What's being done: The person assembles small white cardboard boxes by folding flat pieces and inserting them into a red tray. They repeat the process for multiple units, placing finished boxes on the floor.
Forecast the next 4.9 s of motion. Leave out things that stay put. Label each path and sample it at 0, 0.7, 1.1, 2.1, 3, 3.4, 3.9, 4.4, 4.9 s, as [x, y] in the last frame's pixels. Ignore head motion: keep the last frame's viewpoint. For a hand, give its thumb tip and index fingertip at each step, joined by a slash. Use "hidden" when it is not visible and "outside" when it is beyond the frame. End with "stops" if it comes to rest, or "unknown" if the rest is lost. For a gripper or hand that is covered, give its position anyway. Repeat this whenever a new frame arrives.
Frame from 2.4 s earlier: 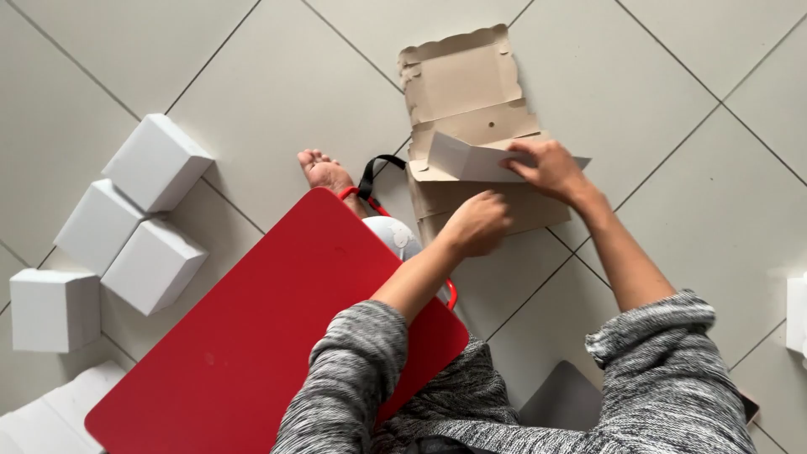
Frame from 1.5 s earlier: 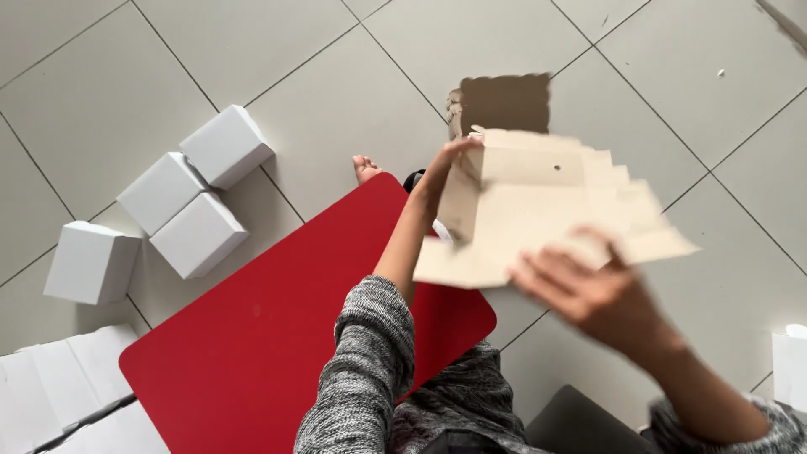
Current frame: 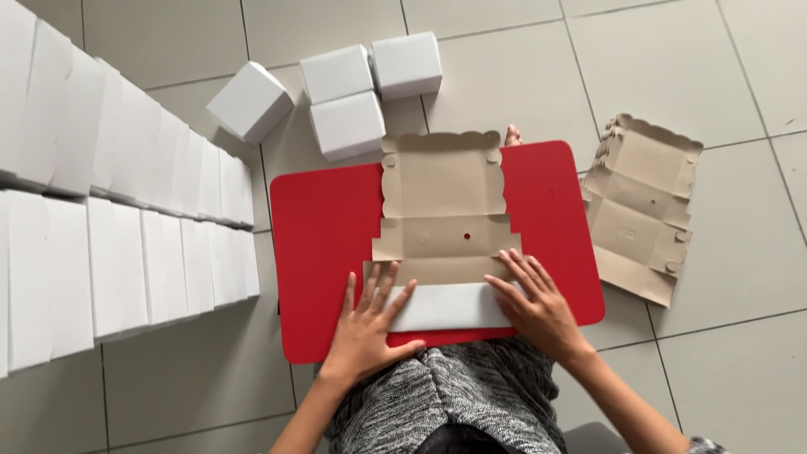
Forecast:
white folding cardboard box with brown interior: [444, 240] [442, 265] [439, 257] [442, 261] [456, 246] [442, 264] [430, 260] [410, 258] [409, 247]
left hand: [424, 346]/[417, 281] [409, 274]/[394, 237] [418, 242]/[399, 207] [410, 238]/[399, 201] [405, 201]/[412, 193] [484, 274]/[484, 249] [491, 267]/[487, 263] [483, 264]/[484, 262] [479, 267]/[483, 257]
right hand: [497, 297]/[487, 277] [488, 268]/[511, 225] [473, 243]/[488, 200] [478, 232]/[477, 201] [516, 224]/[519, 213] [512, 245]/[519, 244] [511, 251]/[513, 253] [495, 266]/[500, 266] [491, 264]/[496, 268]

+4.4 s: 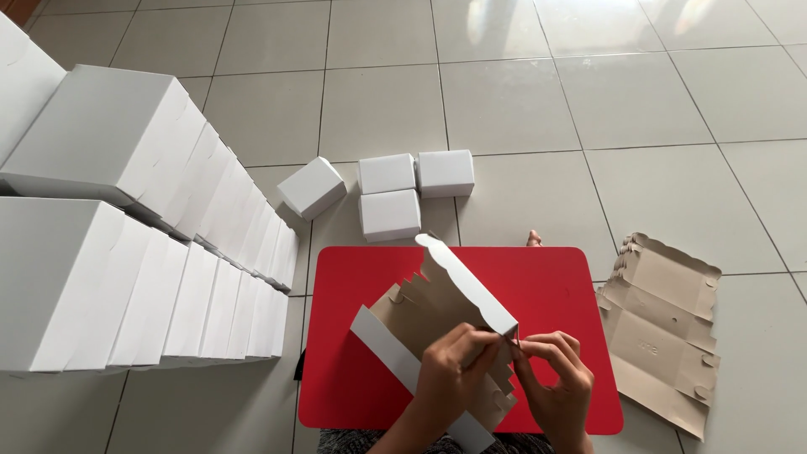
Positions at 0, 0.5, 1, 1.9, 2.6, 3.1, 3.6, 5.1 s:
white folding cardboard box with brown interior: [436, 330] [436, 321] [434, 325] [439, 324] [478, 296] [459, 323] [457, 319] [467, 297]
left hand: [500, 344]/[501, 342] [497, 347]/[500, 338] [497, 348]/[500, 341] [509, 359]/[510, 332] [473, 355]/[475, 361] [372, 356]/[429, 295] [505, 366]/[501, 351] [448, 422]/[451, 361]
right hand: [511, 349]/[516, 350] [508, 347]/[512, 351] [512, 346]/[516, 352] [507, 351]/[514, 346] [562, 308]/[555, 265] [530, 328]/[533, 317] [511, 359]/[517, 360] [452, 394]/[447, 390]

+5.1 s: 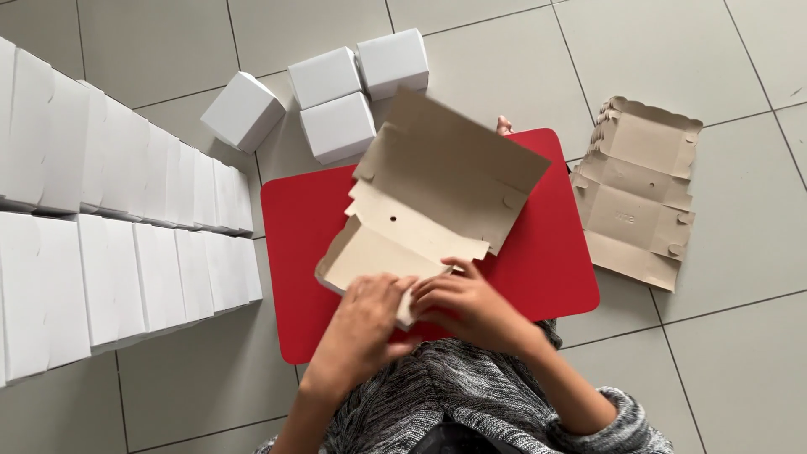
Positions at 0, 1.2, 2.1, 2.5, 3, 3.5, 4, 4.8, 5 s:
white folding cardboard box with brown interior: [422, 212] [419, 201] [398, 221] [387, 219] [390, 225] [392, 231] [391, 233] [384, 242] [382, 245]
left hand: [421, 340]/[415, 282] [442, 260]/[451, 240] [441, 263]/[436, 280] [438, 268]/[435, 269] [425, 268]/[427, 264] [441, 279]/[440, 281] [441, 285]/[439, 283] [435, 282]/[433, 285] [443, 287]/[440, 283]
right hand: [418, 316]/[413, 313] [530, 157]/[533, 180] [451, 284]/[457, 273] [483, 268]/[484, 268] [475, 283]/[477, 288] [459, 289]/[463, 291] [459, 287]/[460, 286] [455, 293]/[460, 294] [457, 290]/[464, 293]

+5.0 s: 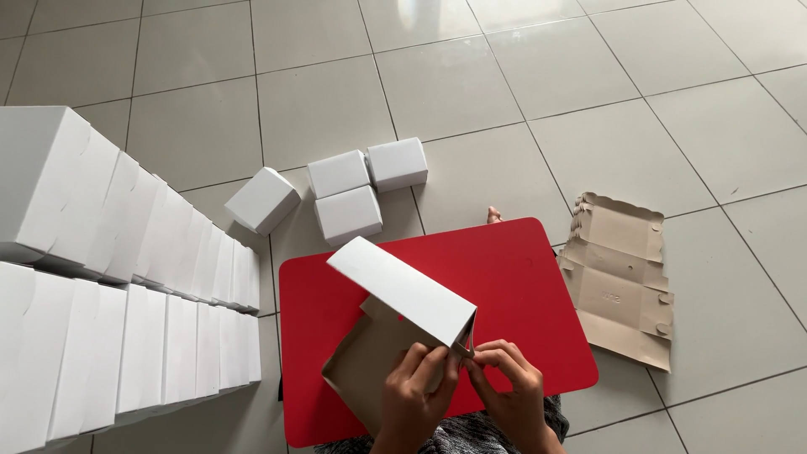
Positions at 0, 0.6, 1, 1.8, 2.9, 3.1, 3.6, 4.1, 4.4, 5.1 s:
white folding cardboard box with brown interior: [398, 318] [415, 320] [417, 314] [388, 325] [395, 318] [403, 308] [417, 313] [447, 347] [448, 347] [456, 341]
left hand: [455, 356]/[452, 353] [479, 373]/[475, 346] [461, 367]/[451, 323] [454, 356]/[457, 343] [457, 375]/[456, 342] [451, 360]/[450, 363] [450, 349]/[464, 320] [456, 403]/[476, 383] [477, 374]/[486, 350] [447, 327]/[458, 323]
right hand: [467, 361]/[474, 364] [466, 360]/[478, 359] [461, 352]/[480, 349] [462, 357]/[464, 351] [452, 366]/[455, 360] [449, 371]/[460, 346] [533, 333]/[483, 311] [530, 371]/[497, 315] [502, 345]/[497, 320] [513, 339]/[507, 310]

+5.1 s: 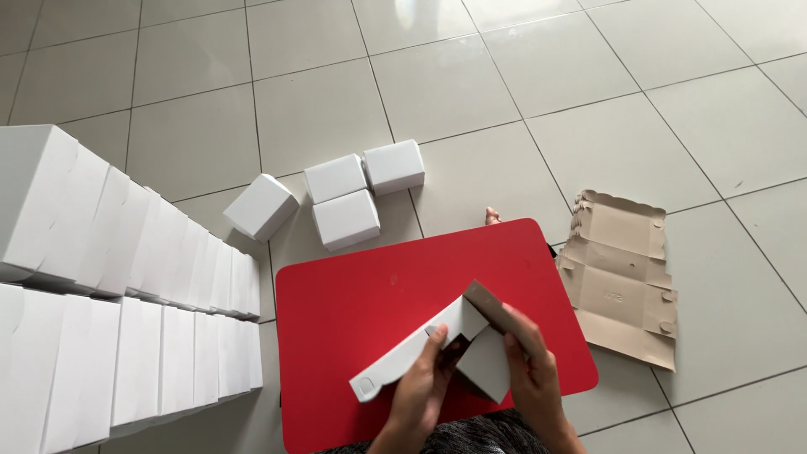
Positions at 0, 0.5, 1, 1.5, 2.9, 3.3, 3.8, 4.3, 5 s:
white folding cardboard box with brown interior: [451, 343] [445, 352] [418, 354] [392, 347] [428, 351] [428, 353] [424, 343] [417, 341] [399, 341]
left hand: [442, 329]/[455, 325] [438, 337]/[447, 324] [443, 348]/[428, 322] [439, 364]/[439, 337] unknown
right hand: [509, 340]/[502, 311] [453, 406]/[466, 339] [454, 356]/[459, 345] [451, 356]/[453, 362] [456, 356]/[461, 331] [447, 370]/[460, 339] [464, 351]/[468, 353] [452, 358]/[460, 366] [458, 365]/[462, 376]

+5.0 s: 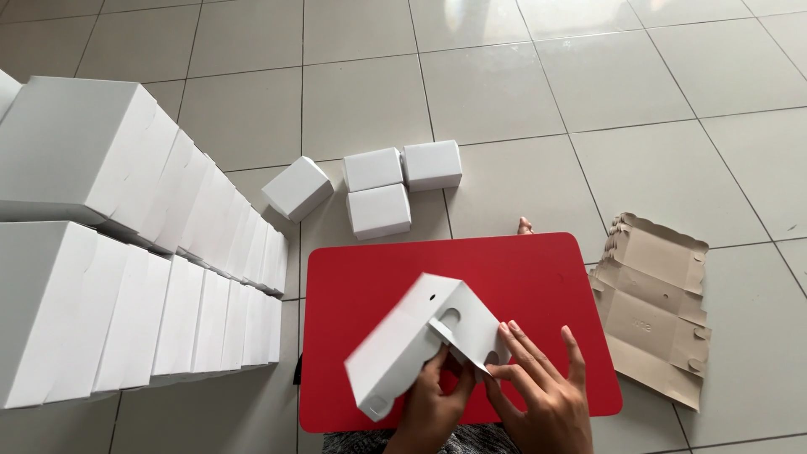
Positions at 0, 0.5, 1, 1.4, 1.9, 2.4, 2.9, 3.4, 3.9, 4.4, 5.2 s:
white folding cardboard box with brown interior: [429, 338] [429, 348] [434, 337] [454, 317] [448, 314] [483, 352] [496, 364] [489, 362] [486, 367] [477, 348] [468, 315]
left hand: [477, 367]/[471, 343] [486, 370]/[467, 350] [485, 359]/[484, 355] [483, 356]/[472, 323] [462, 345]/[456, 308] [351, 318]/[360, 280] [450, 362]/[459, 315] [417, 336]/[454, 333] [411, 343]/[437, 320] [444, 333]/[458, 297] [478, 370]/[469, 289]
right hand: [489, 371]/[492, 382] [490, 366]/[505, 386] [503, 348]/[506, 356] [491, 345]/[499, 359] [479, 371]/[488, 339] [562, 318]/[567, 311] [517, 328]/[532, 307] [534, 326]/[540, 305] [541, 335]/[543, 313] [488, 440]/[481, 362] [501, 338]/[516, 305]

